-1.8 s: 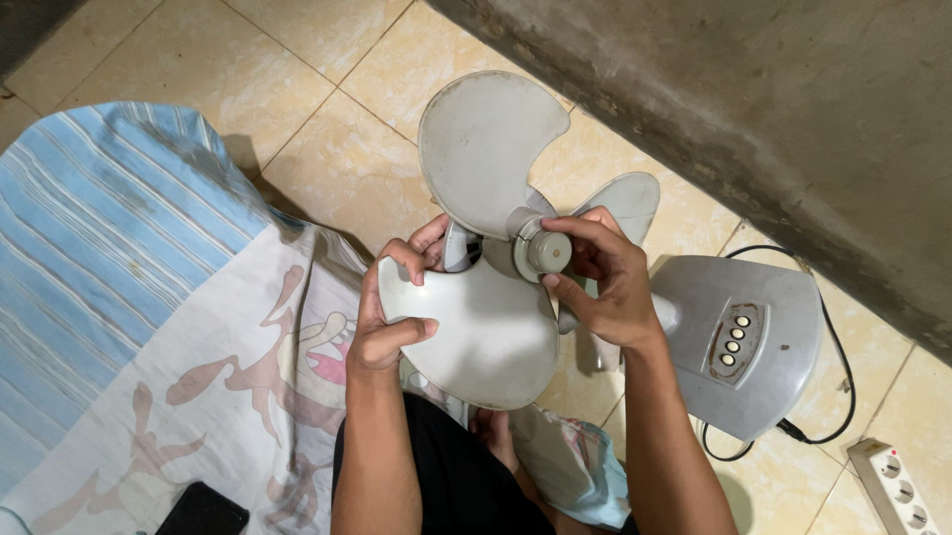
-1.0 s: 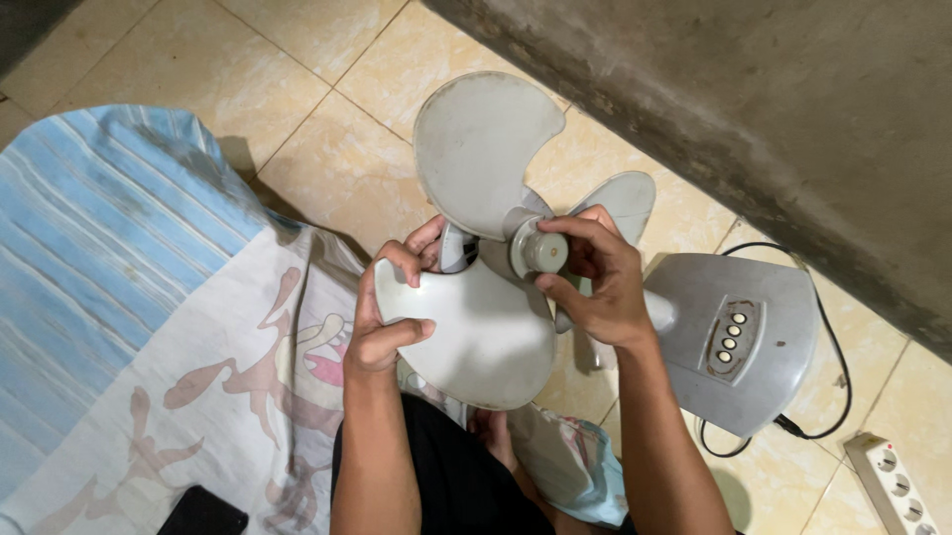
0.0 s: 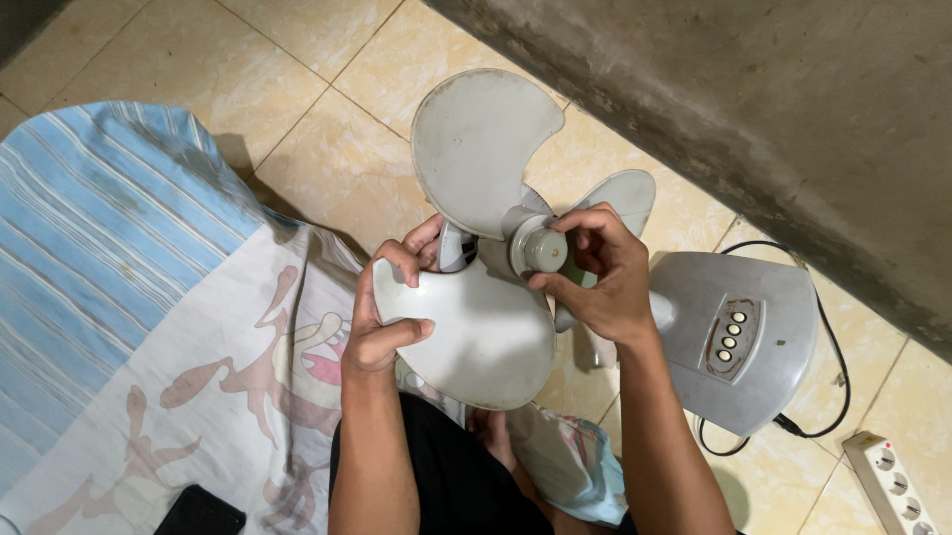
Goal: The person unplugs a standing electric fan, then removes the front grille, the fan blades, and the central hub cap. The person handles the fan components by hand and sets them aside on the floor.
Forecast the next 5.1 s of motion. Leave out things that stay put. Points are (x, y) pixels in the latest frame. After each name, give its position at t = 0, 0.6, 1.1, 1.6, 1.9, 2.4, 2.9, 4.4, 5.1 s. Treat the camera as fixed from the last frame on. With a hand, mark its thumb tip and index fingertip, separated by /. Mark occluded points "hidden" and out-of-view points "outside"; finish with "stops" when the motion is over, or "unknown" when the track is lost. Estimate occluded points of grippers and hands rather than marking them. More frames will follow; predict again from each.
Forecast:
right hand: (529, 281)/(555, 229) (538, 281)/(552, 222) (521, 286)/(563, 216) (543, 284)/(545, 232) (528, 277)/(560, 232) (536, 286)/(554, 217) (529, 278)/(559, 229) (550, 282)/(551, 226) (538, 290)/(569, 214)

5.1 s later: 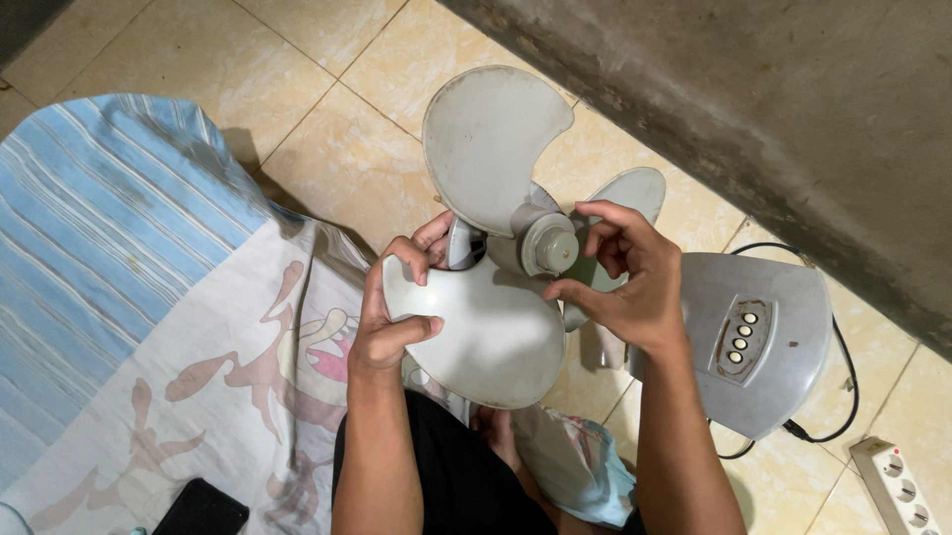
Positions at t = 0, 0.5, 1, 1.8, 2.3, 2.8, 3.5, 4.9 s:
grey round hub cap: (552, 248) (550, 248) (556, 248) (558, 248) (584, 243) (588, 247) (569, 238) (529, 247)
grey fan body with motor and base: (686, 312) (681, 312) (684, 313) (685, 314) (690, 312) (679, 310) (654, 306) (663, 310)
right hand: (544, 289)/(576, 211) (544, 282)/(562, 227) (537, 292)/(576, 212) (546, 277)/(565, 224) (586, 251)/(595, 219) (598, 277)/(600, 219) (626, 266)/(568, 211) (516, 303)/(583, 212)

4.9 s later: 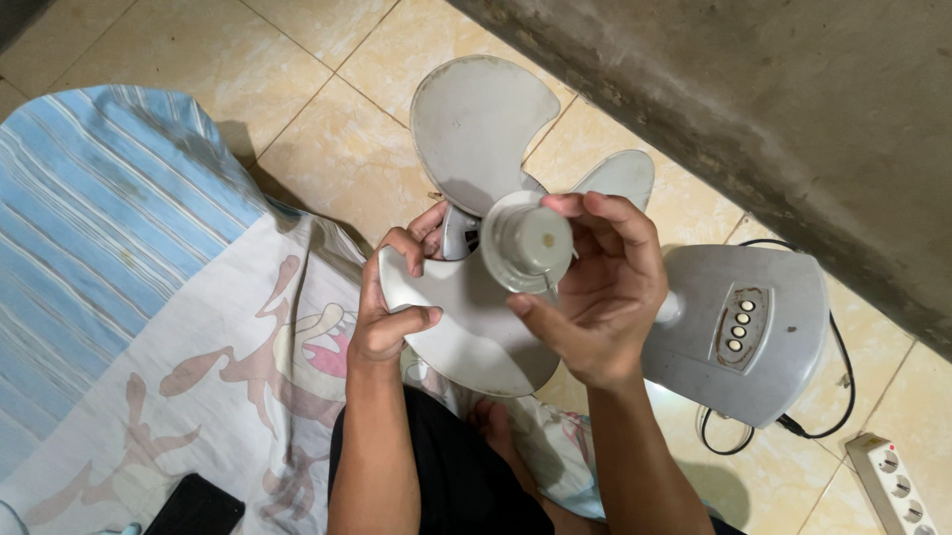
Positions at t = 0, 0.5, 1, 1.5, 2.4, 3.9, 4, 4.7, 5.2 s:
grey round hub cap: (531, 242) (541, 255) (574, 251) (590, 253) (553, 262) (512, 293) stops
grey three-blade fan propeller: (515, 226) (515, 223) (523, 220) (506, 185) (454, 157) (443, 164) (442, 162) (473, 176) (512, 207)
grey fan body with motor and base: (666, 306) (682, 308) (655, 298) (661, 292) (614, 269) (600, 264) (601, 264) (633, 287) (639, 298)
left hand: (430, 315)/(412, 273) (428, 313)/(413, 273) (422, 311)/(410, 264) (409, 267)/(395, 214) (355, 221)/(369, 188) (348, 218)/(365, 194) (349, 219)/(365, 195) (358, 232)/(379, 202) (374, 267)/(403, 223)
right hand: (517, 299)/(587, 207) (526, 303)/(613, 207) (618, 287)/(572, 206) (617, 284)/(594, 217) (540, 289)/(560, 244) (504, 315)/(516, 278) (501, 309)/(517, 273) (522, 244)/(559, 205) (486, 242)/(532, 161)

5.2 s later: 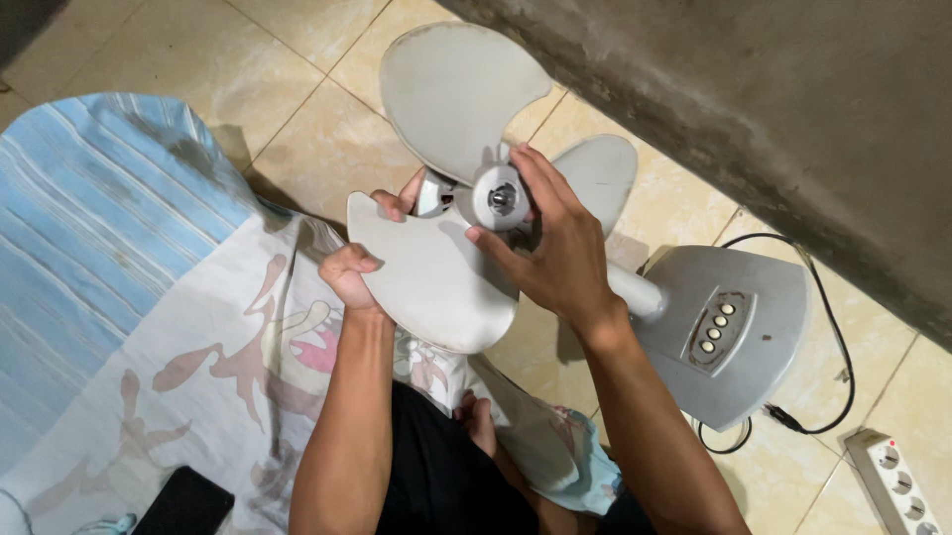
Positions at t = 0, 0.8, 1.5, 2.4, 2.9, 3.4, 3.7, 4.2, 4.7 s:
grey three-blade fan propeller: (498, 199) (506, 224) (507, 222) (531, 227) (550, 235) (596, 237) (604, 237) (614, 229) (568, 228)
grey fan body with motor and base: (625, 288) (632, 289) (635, 289) (655, 300) (670, 298) (557, 257) (546, 251) (501, 228) (475, 207)
left hand: (365, 260)/(392, 217) (443, 224)/(423, 178) (441, 221)/(422, 179) (436, 213)/(417, 173) (421, 201)/(398, 182) (412, 199)/(390, 193) stops
right hand: (472, 234)/(515, 153) (481, 252)/(510, 183) (481, 250)/(512, 182) (497, 247)/(537, 185) (522, 249)/(560, 188) (612, 240)/(615, 209) (639, 250)/(624, 230) (634, 236)/(600, 212) (594, 221)/(534, 200)

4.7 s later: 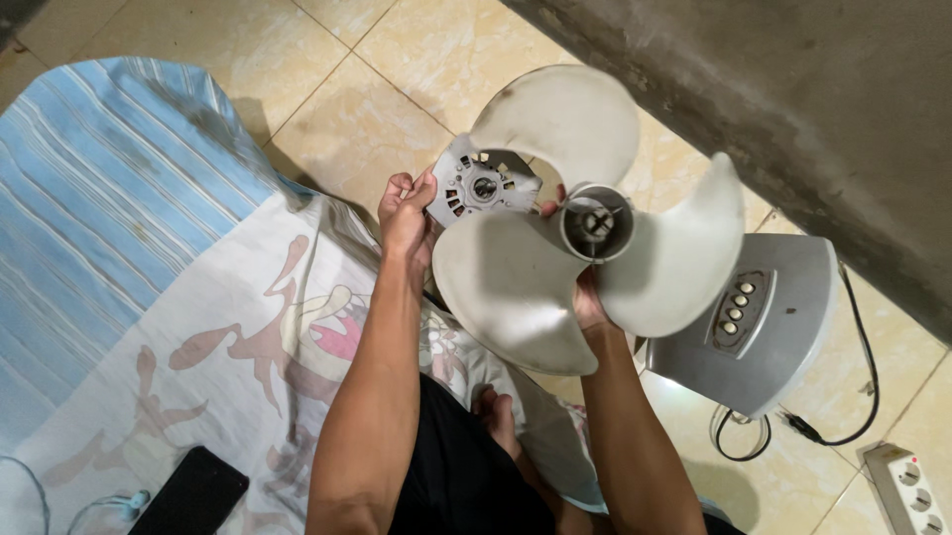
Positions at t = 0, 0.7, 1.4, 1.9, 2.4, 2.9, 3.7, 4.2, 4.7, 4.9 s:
grey three-blade fan propeller: (597, 224) (568, 233) (564, 239) (621, 220) (552, 226) (542, 211) (553, 199) (553, 205) (604, 172) (633, 155)
grey fan body with motor and base: (498, 196) (492, 206) (488, 210) (576, 255) (670, 290) (649, 286) (667, 293) (663, 291) (684, 300) (624, 292)
left hand: (429, 178)/(409, 183) (428, 178)/(408, 180) (428, 181)/(407, 181) (428, 180)/(408, 181) (427, 189)/(408, 184) (410, 170)/(432, 167) (424, 184)/(429, 190) (421, 185)/(424, 180) (372, 173)/(400, 183) (377, 177)/(398, 190)
right hand: (626, 218)/(563, 192) (590, 237)/(568, 227) (593, 229)/(560, 222) (628, 234)/(638, 192) (537, 263)/(549, 188) (531, 245)/(543, 177) (565, 232)/(603, 193) (576, 244)/(578, 238) (613, 214)/(613, 210) (634, 196)/(631, 194)

